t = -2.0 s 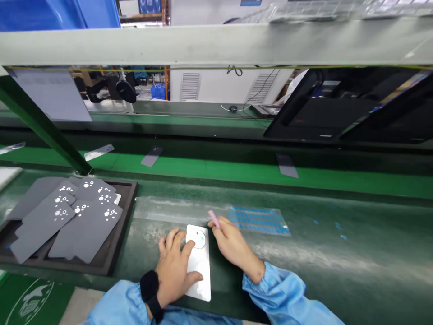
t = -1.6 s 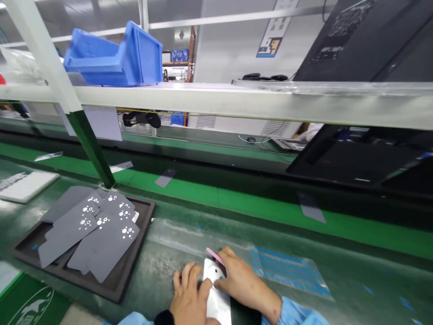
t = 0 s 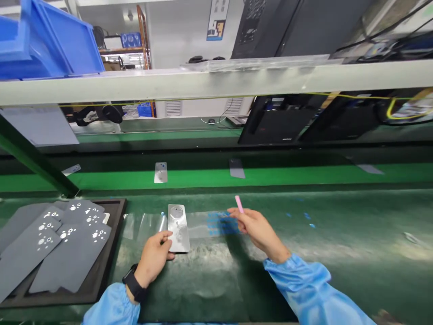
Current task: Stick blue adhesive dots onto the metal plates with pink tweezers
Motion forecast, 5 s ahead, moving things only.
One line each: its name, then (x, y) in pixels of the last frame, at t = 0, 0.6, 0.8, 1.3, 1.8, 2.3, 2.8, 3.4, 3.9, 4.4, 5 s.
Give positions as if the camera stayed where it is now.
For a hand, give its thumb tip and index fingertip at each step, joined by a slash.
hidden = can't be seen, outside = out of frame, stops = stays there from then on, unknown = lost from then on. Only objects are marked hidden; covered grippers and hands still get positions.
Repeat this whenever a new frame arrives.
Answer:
pink tweezers: (239, 206) (219, 205) (219, 204) (220, 205) (205, 220) (205, 221) (205, 221) (211, 232) (211, 236) (212, 235) (186, 200)
silver metal plate: (179, 228) (194, 260) (194, 262) (194, 264) (194, 264) (194, 264) (194, 264) (194, 264) (194, 264) (194, 264) (183, 234)
blue adhesive dot: hidden hidden hidden (211, 222) (194, 240) (195, 239) (196, 239) (195, 239) (195, 239) (195, 239) (188, 217)
left hand: (174, 240)/(175, 234) (186, 259)/(188, 243) (191, 258)/(191, 238) (194, 261)/(191, 239) (195, 262)/(192, 240) (195, 263)/(191, 241) (194, 262)/(195, 245) (196, 263)/(196, 245) (197, 262)/(196, 244) (197, 263)/(196, 244) (178, 241)/(173, 232)
right hand: (231, 212)/(228, 217) (209, 209)/(213, 213) (210, 209)/(213, 213) (208, 207)/(214, 214) (196, 223)/(198, 229) (196, 224)/(198, 229) (196, 225)/(197, 229) (198, 234)/(199, 242) (199, 236)/(198, 243) (201, 234)/(202, 243) (184, 212)/(183, 210)

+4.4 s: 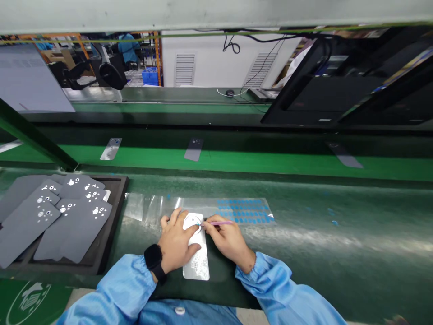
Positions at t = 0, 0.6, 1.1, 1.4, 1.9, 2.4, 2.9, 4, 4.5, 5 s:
pink tweezers: (219, 223) (192, 184) (189, 153) (187, 138) (250, 214) (230, 197) (228, 197) (214, 203) stops
silver metal plate: (196, 246) (187, 222) (133, 150) stops
silver metal plate: (194, 149) (194, 149) (184, 147) (180, 146) (205, 269) (201, 244) stops
blue adhesive dot: (200, 227) (192, 202) hidden hidden hidden hidden hidden hidden hidden hidden
blue adhesive dot: hidden hidden hidden hidden hidden hidden (218, 213) (203, 222) stops
left hand: (198, 247)/(199, 229) (180, 226)/(176, 217) (172, 219)/(175, 213) (163, 213)/(165, 210) (190, 229)/(191, 212) (194, 236)/(197, 221) (195, 238)/(198, 222) (196, 238)/(197, 228) stops
right hand: (206, 222)/(207, 229) (188, 196)/(188, 194) unknown

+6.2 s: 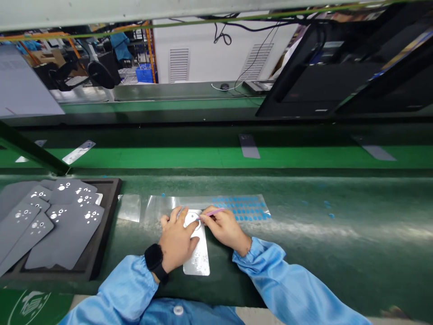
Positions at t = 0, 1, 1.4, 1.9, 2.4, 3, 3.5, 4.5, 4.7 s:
pink tweezers: (213, 212) (220, 206) (198, 198) (225, 143) (221, 178) (231, 197) (225, 200) (223, 201) (208, 201)
silver metal plate: (196, 243) (196, 243) (195, 240) (158, 157) stops
silver metal plate: (249, 146) (249, 146) (249, 146) (219, 141) (194, 187) (194, 242) stops
blue adhesive dot: (200, 221) (200, 221) (201, 217) (175, 149) hidden hidden hidden hidden hidden
blue adhesive dot: hidden hidden hidden hidden hidden hidden hidden (211, 223) (197, 221)
left hand: (195, 237)/(198, 224) (195, 238)/(192, 219) (191, 230)/(187, 217) (185, 222)/(185, 211) (174, 211)/(167, 202) (186, 232)/(187, 208) (194, 227)/(197, 215) (196, 243)/(193, 219) (196, 244)/(193, 220)
right hand: (201, 214)/(201, 221) (207, 207)/(205, 214) (198, 208)/(196, 204) (215, 147)/(218, 148) (210, 188)/(201, 188) (220, 197)/(223, 202) (212, 204)/(216, 207) (209, 204)/(215, 210) (196, 204)/(201, 210)

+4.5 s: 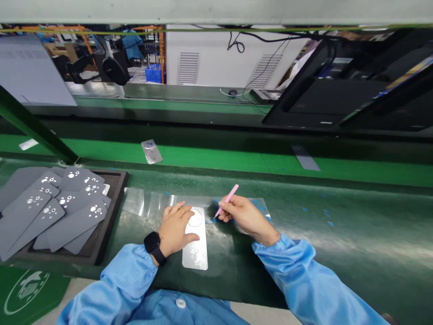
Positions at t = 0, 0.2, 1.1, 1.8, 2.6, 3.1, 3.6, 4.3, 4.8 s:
pink tweezers: (227, 200) (212, 199) (210, 200) (215, 204) (216, 213) (216, 218) (227, 208) (208, 129) (220, 169)
blue adhesive dot: (214, 220) (200, 217) (198, 217) (199, 218) (200, 218) (200, 218) (200, 218) (200, 218) hidden
left hand: (197, 240)/(195, 216) (197, 240)/(195, 217) (197, 238)/(197, 219) (195, 237)/(199, 222) (196, 236)/(199, 221) (196, 235)/(199, 221) (196, 237)/(196, 218) (110, 210)/(108, 202) (83, 223)/(82, 210)
right hand: (213, 202)/(218, 208) (200, 201)/(205, 207) (200, 203)/(203, 208) (202, 206)/(204, 211) (204, 212)/(201, 218) (205, 215)/(203, 221) (213, 205)/(209, 212) (196, 141)/(198, 140) (207, 179)/(209, 178)

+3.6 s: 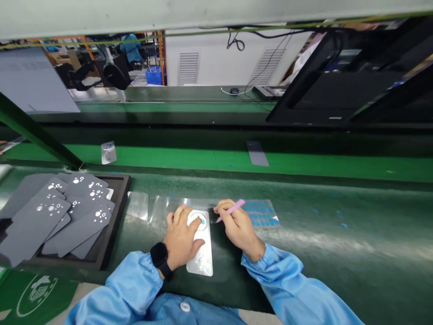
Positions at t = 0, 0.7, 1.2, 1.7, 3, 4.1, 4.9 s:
pink tweezers: (231, 210) (208, 130) (222, 171) (261, 198) (235, 188) (217, 212) (217, 212)
silver metal plate: (88, 229) (88, 229) (91, 228) (98, 240) (207, 255) stops
blue adhesive dot: hidden hidden hidden hidden (221, 205) (205, 232) (206, 231)
left hand: (200, 240)/(200, 221) (112, 216)/(111, 208) (87, 229)/(86, 215) (94, 219)/(103, 203) (201, 240)/(200, 225) (202, 246)/(202, 231) (201, 246)/(205, 236)
right hand: (216, 208)/(212, 215) (197, 142)/(199, 141) (209, 181)/(211, 180) (251, 191)/(247, 199) (220, 187)/(226, 195) (206, 214)/(209, 220) (206, 215)/(209, 221)

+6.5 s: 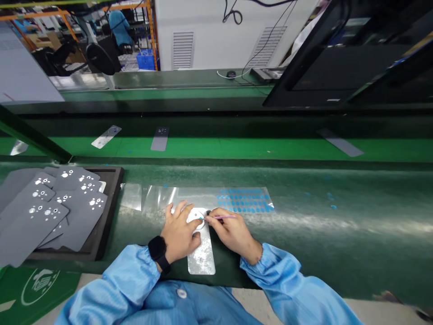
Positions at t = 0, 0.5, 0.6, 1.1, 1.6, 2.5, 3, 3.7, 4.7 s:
pink tweezers: (222, 218) (198, 202) (199, 182) (229, 152) (243, 186) (229, 182) (226, 196) (213, 201) (213, 202)
silver metal plate: (201, 242) (202, 243) (199, 221) (172, 133) stops
silver metal plate: (160, 138) (160, 138) (160, 138) (149, 140) (154, 142) (193, 237) stops
blue adhesive dot: hidden hidden hidden hidden hidden (218, 199) (210, 212) (198, 216) (198, 215)
left hand: (197, 233)/(201, 225) (200, 237)/(194, 219) (192, 223)/(188, 210) (152, 145)/(147, 140) (139, 154)/(143, 148) (179, 236)/(184, 227) (193, 230)/(193, 210) (196, 233)/(196, 214) (197, 232)/(197, 220)
right hand: (208, 217)/(209, 224) (200, 216)/(197, 210) (198, 193)/(196, 188) (216, 161)/(217, 158) (234, 184)/(231, 191) (217, 188)/(221, 191) (212, 195)/(217, 201) (202, 202)/(203, 206) (203, 204)/(203, 207)

